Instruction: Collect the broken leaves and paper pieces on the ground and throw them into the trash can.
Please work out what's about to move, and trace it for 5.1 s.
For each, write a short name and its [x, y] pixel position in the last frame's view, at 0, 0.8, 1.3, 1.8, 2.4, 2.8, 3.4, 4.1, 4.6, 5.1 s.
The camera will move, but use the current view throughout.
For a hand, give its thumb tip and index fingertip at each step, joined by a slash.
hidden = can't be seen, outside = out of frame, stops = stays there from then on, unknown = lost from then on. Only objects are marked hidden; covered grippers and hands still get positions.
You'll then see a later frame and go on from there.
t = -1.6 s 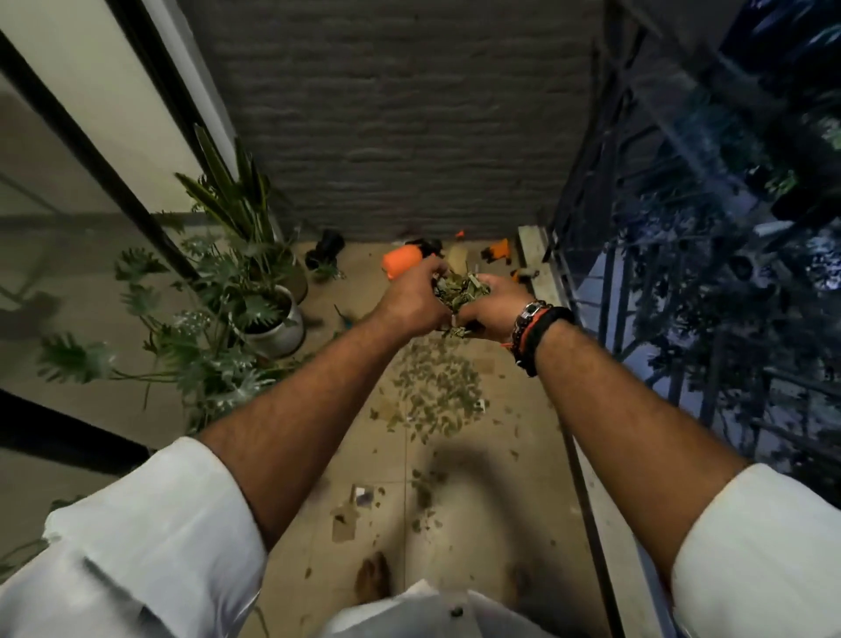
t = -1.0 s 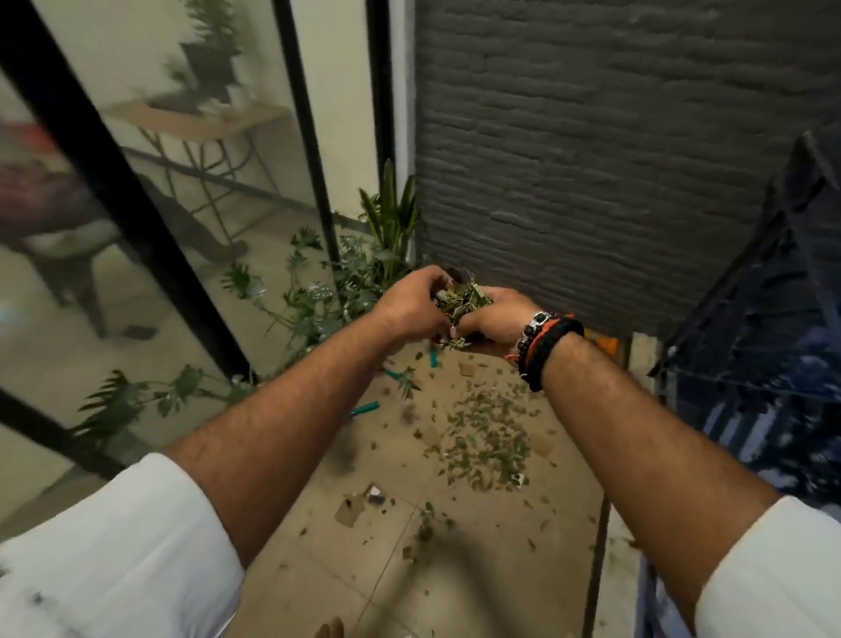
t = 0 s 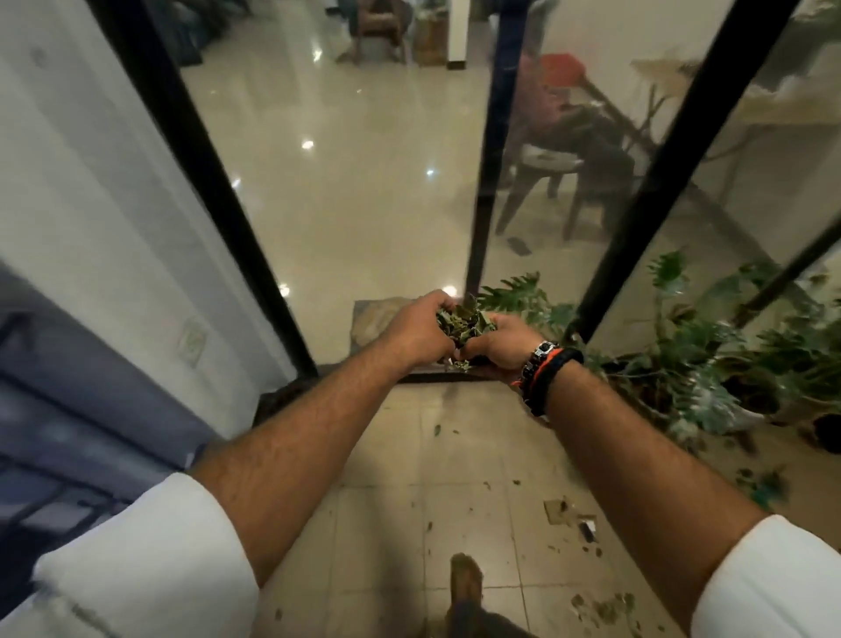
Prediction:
handful of dry leaves: [464, 326] [305, 377] [296, 393] [300, 408] [300, 408] hidden hidden hidden hidden hidden
cardboard scrap with white label: [560, 512] [560, 512] [560, 512] [560, 512] [560, 512] [560, 512] [560, 512] [567, 508] [584, 523] [657, 567]
black and white paper scrap: [587, 529] [587, 529] [587, 529] [587, 529] [587, 529] [587, 529] [587, 529] [586, 523] [599, 535] [645, 569]
left hand: [458, 354]/[460, 311] [299, 376]/[293, 364] [286, 399]/[281, 382] [285, 406]/[286, 402] [442, 451]/[442, 447] [527, 475]/[525, 472] [590, 510]/[584, 506] [572, 512]/[561, 497] [592, 524]/[591, 524] [662, 565]/[655, 563]
right hand: [456, 357]/[453, 331] [305, 382]/[296, 377] [293, 390]/[287, 378] [316, 398]/[309, 393] [467, 465]/[468, 459] [569, 502]/[570, 494] [648, 552]/[651, 544] [588, 526]/[597, 526] [608, 533]/[602, 539] [661, 595]/[668, 601]

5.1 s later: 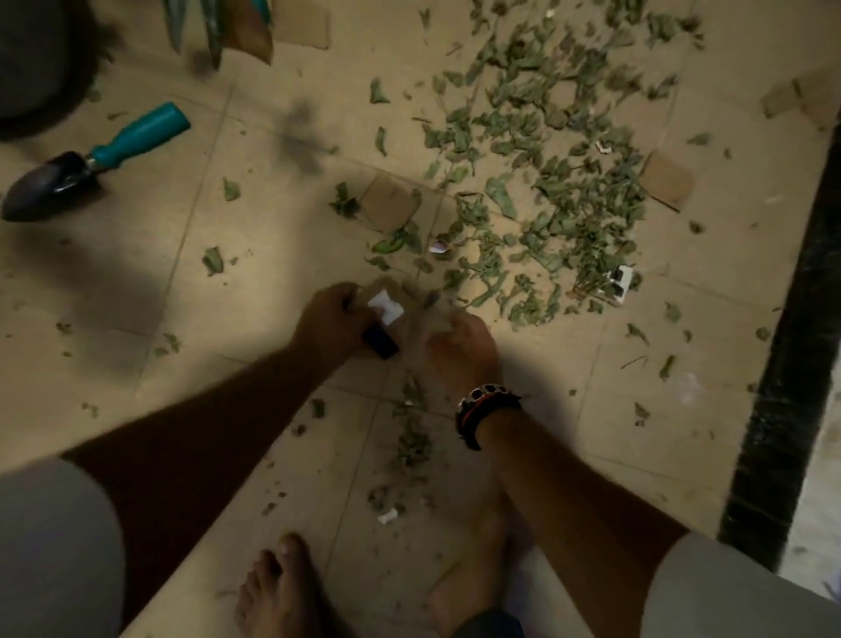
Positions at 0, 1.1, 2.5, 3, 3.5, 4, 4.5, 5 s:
bunch of leaves and cardboard scraps: [545, 250] [539, 256] [513, 309] [492, 325] [497, 342] outside hidden hidden
cardboard scrap with white label: [386, 309] [482, 241] [482, 340] [470, 373] [478, 381] outside hidden hidden
black and white paper scrap: [380, 341] [456, 260] [459, 344] [452, 386] hidden hidden hidden hidden
left hand: [386, 300]/[378, 305] [480, 235]/[471, 188] [477, 286]/[451, 231] [487, 349]/[492, 277] [489, 361]/[495, 305] outside unknown
right hand: [432, 334]/[445, 317] [580, 219]/[591, 199] [566, 318]/[597, 288] [475, 361]/[504, 291] [477, 362]/[491, 329] outside unknown

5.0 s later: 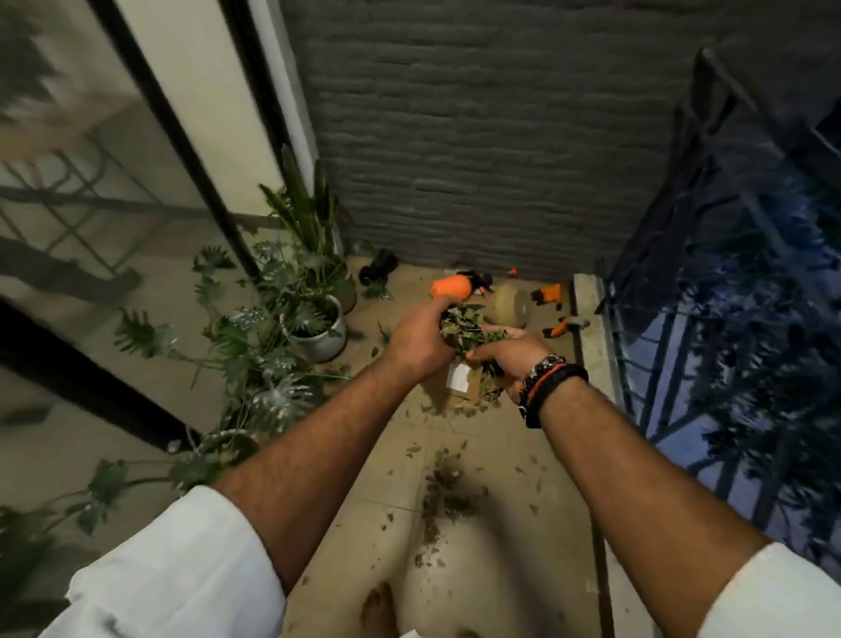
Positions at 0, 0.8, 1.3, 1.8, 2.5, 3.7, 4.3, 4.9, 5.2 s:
bunch of leaves and cardboard scraps: [465, 335] [135, 540] outside outside outside outside outside stops
cardboard scrap with white label: [460, 380] [137, 634] outside outside outside hidden hidden hidden hidden
left hand: [465, 346]/[462, 304] [119, 587]/[83, 528] outside outside outside outside outside outside outside
right hand: [463, 357]/[469, 332] [142, 583]/[129, 536] outside outside outside outside outside outside outside

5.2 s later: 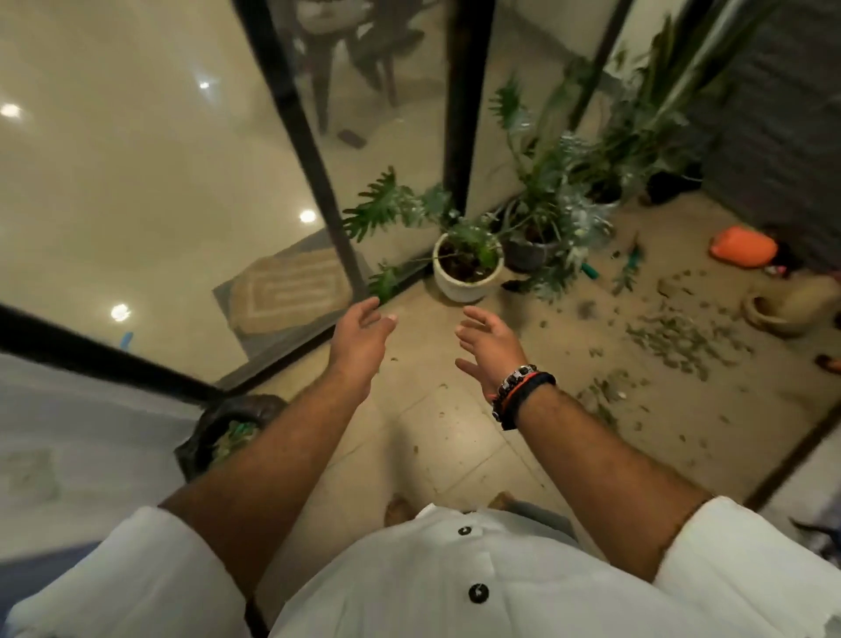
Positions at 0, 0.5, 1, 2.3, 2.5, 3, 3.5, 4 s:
heap of broken green leaves: [673, 342] [673, 342] [673, 342] [673, 342] [673, 342] [654, 361] [627, 371] [625, 375]
left hand: [393, 313]/[377, 298] [644, 320]/[632, 306] [740, 290]/[733, 283] [682, 309]/[673, 307] [647, 326]/[637, 319] [640, 366]/[655, 349] [646, 333]/[656, 319] [629, 312]/[630, 305]
right hand: [457, 332]/[460, 311] [714, 375]/[721, 360] outside [757, 363]/[760, 364] [705, 375]/[707, 376] [647, 371]/[657, 363] [663, 351]/[672, 337] [653, 387]/[650, 372]

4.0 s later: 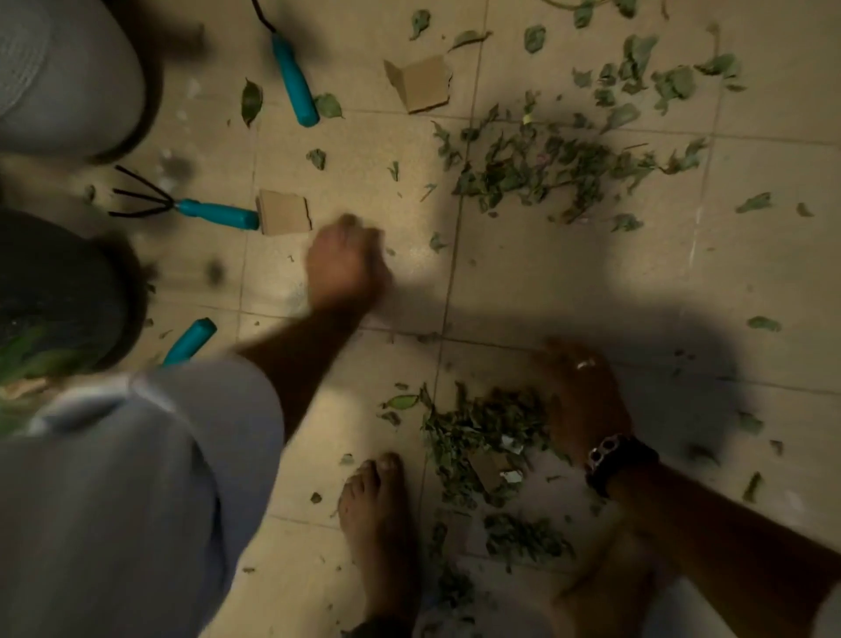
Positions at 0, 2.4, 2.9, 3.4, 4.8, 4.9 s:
heap of broken green leaves: [484, 437] hidden [489, 411] [491, 408] [510, 396] [525, 401]
square brown cardboard piece: [284, 212] [284, 212] [284, 212] [284, 212] [488, 358] [497, 360]

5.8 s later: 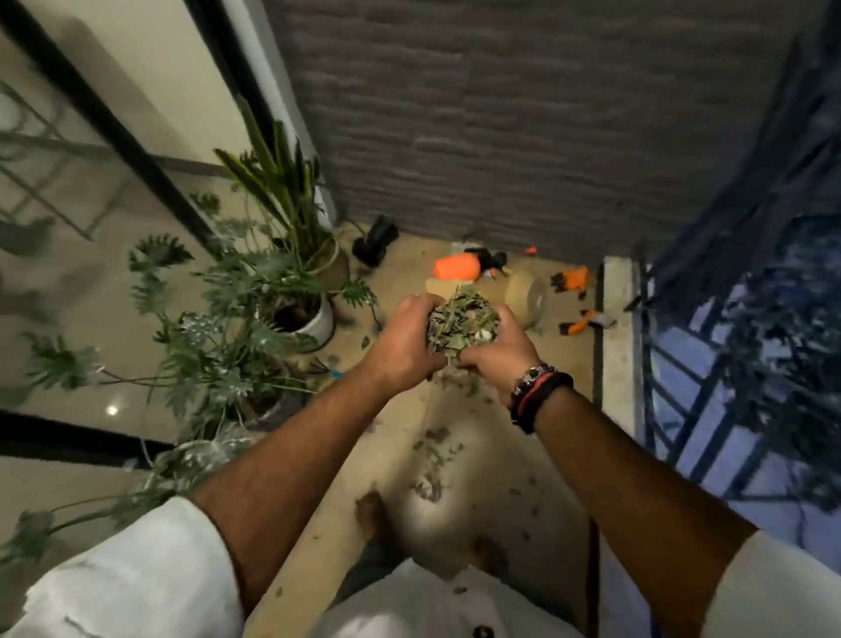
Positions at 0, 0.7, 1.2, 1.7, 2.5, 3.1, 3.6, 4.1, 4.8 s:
heap of broken green leaves: [463, 324] [202, 581] outside outside outside outside outside hidden hidden
square brown cardboard piece: [444, 288] outside hidden hidden outside hidden hidden hidden hidden
left hand: [450, 362]/[446, 312] outside/[137, 625] outside outside outside outside outside unknown
right hand: [451, 364]/[466, 317] outside/[178, 602] outside outside outside outside outside unknown

